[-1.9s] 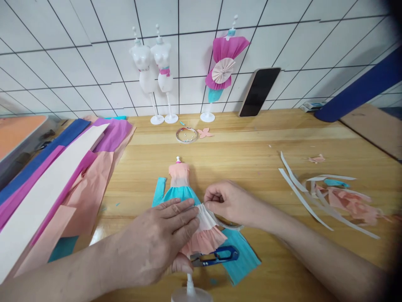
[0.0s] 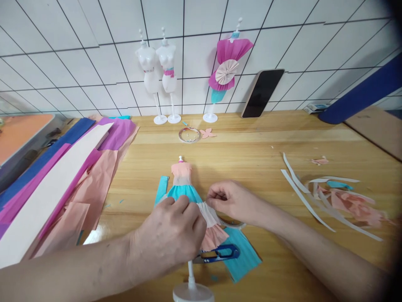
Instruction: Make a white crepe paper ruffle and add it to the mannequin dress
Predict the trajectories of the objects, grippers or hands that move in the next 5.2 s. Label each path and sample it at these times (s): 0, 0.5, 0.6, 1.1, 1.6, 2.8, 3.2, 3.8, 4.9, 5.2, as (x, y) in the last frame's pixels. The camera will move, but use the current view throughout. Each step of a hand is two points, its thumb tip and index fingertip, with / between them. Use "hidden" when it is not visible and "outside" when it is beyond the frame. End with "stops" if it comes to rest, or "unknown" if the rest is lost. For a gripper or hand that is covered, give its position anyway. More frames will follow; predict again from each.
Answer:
white crepe paper ruffle: (206, 215) (203, 211) (203, 211) (194, 217) (196, 217) (195, 219) (193, 221) (192, 221) stops
left hand: (194, 223)/(190, 233) (194, 222)/(190, 238) (195, 223)/(190, 236) (188, 193)/(194, 201) (187, 200)/(195, 206) (187, 201)/(195, 205) (188, 205)/(195, 207) (189, 206)/(194, 207) (186, 208)/(192, 209) (187, 208)/(192, 209)
right hand: (209, 202)/(210, 208) (209, 200)/(213, 208) (209, 200)/(218, 209) (209, 199)/(215, 208) (211, 199)/(218, 207) (208, 201)/(217, 210) (211, 201)/(208, 206) (209, 204)/(213, 208) (208, 207)/(209, 215) (207, 206)/(210, 216)

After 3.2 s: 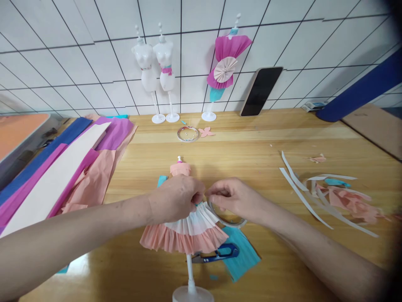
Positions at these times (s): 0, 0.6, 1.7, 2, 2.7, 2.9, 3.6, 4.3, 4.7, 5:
right hand: (210, 200)/(208, 205) (208, 204)/(212, 207) (207, 207)/(208, 215) (206, 206)/(209, 215) (208, 209)/(210, 211) (208, 209)/(213, 212) (207, 210)/(208, 214) (207, 200)/(207, 207) (202, 204)/(205, 213) (204, 202)/(210, 213)

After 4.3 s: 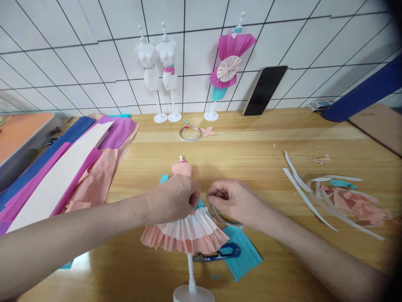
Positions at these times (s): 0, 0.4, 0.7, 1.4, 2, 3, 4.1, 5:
white crepe paper ruffle: (190, 225) (191, 226) (191, 226) (194, 227) (189, 228) (186, 229) (188, 226) (181, 221)
left hand: (187, 210)/(192, 210) (187, 211)/(191, 211) (186, 209)/(192, 212) (183, 208)/(192, 212) (184, 207)/(191, 209) (186, 206)/(193, 211) (184, 203)/(190, 206) (162, 191)/(152, 205)
right hand: (209, 200)/(209, 206) (204, 203)/(207, 213) (205, 202)/(212, 212) (210, 203)/(209, 210) (208, 219)/(203, 228) (204, 221)/(197, 234) (198, 210)/(198, 216) (196, 212)/(198, 219)

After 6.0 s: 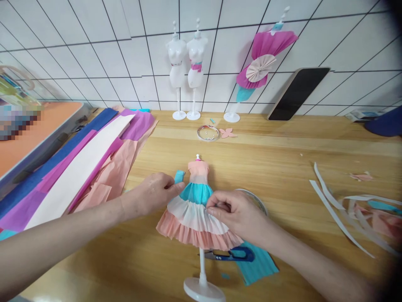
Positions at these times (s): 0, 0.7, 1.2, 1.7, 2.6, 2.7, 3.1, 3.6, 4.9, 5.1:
left hand: (184, 184)/(166, 196) (182, 196)/(165, 201) (173, 204)/(164, 210) (174, 201)/(164, 209) (171, 189)/(170, 189) (177, 228)/(170, 236) (177, 258)/(184, 249) (159, 243)/(170, 235) (217, 235)/(219, 228) (220, 240)/(221, 219)
right hand: (210, 209)/(212, 216) (210, 210)/(211, 216) (211, 208)/(209, 214) (216, 203)/(210, 206) (223, 203)/(215, 207) (225, 203)/(218, 210) (229, 207)/(214, 207) (229, 201)/(217, 198) stops

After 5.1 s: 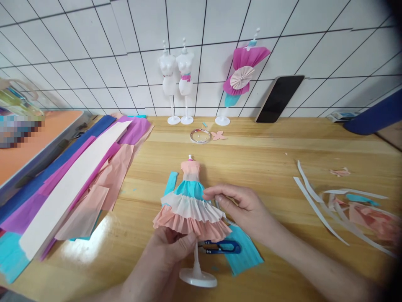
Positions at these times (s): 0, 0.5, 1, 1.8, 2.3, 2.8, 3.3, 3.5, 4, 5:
white crepe paper ruffle: (191, 207) (192, 205) (194, 203) (195, 204) (197, 201) (195, 204) (192, 206) (188, 205) (184, 206) (184, 204)
mannequin in peach and teal dress: (191, 193) (191, 191) (192, 190) (194, 190) (194, 190) (194, 190) (192, 192) (191, 191) (185, 192) (185, 207)
left hand: (202, 228)/(205, 212) (192, 211)/(194, 189) (194, 211)/(202, 191) (195, 206)/(202, 185) (191, 207)/(202, 190) (194, 210)/(204, 196) (186, 217)/(197, 200) (185, 217)/(196, 196) (182, 219)/(197, 194) (178, 212)/(189, 200)
right hand: (216, 195)/(203, 196) (218, 195)/(203, 195) (223, 193)/(207, 194) (225, 200)/(205, 200) (232, 196)/(213, 194) (226, 204)/(207, 204) (224, 202)/(202, 197) (213, 206)/(190, 200) (199, 192)/(178, 196) (173, 187)/(179, 196)

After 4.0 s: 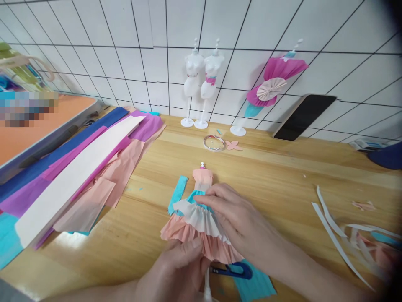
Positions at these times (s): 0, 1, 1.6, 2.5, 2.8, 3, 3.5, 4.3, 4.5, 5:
white crepe paper ruffle: (199, 217) (200, 216) (197, 223) (194, 219) (192, 218) (191, 217) (189, 218) (195, 223) (196, 224) (195, 219)
mannequin in peach and teal dress: (199, 201) (189, 218) (191, 216) (190, 209) (189, 209) (188, 209) (187, 208) (189, 221) (186, 220) (189, 205)
left hand: (203, 237)/(217, 208) (193, 224)/(209, 213) (193, 223)/(209, 211) (195, 234)/(202, 203) (194, 234)/(201, 203) (196, 232)/(203, 203) (192, 223)/(204, 210) (190, 217)/(197, 200) (186, 218)/(198, 203) (188, 218)/(194, 194)
right hand: (217, 205)/(192, 205) (189, 194)/(194, 206) (191, 204)/(185, 209) (201, 206)/(184, 212) (203, 209)/(183, 214) (205, 214)/(184, 217) (197, 215)/(180, 215) (182, 198)/(178, 211) (190, 200)/(184, 214) (192, 195)/(177, 198)

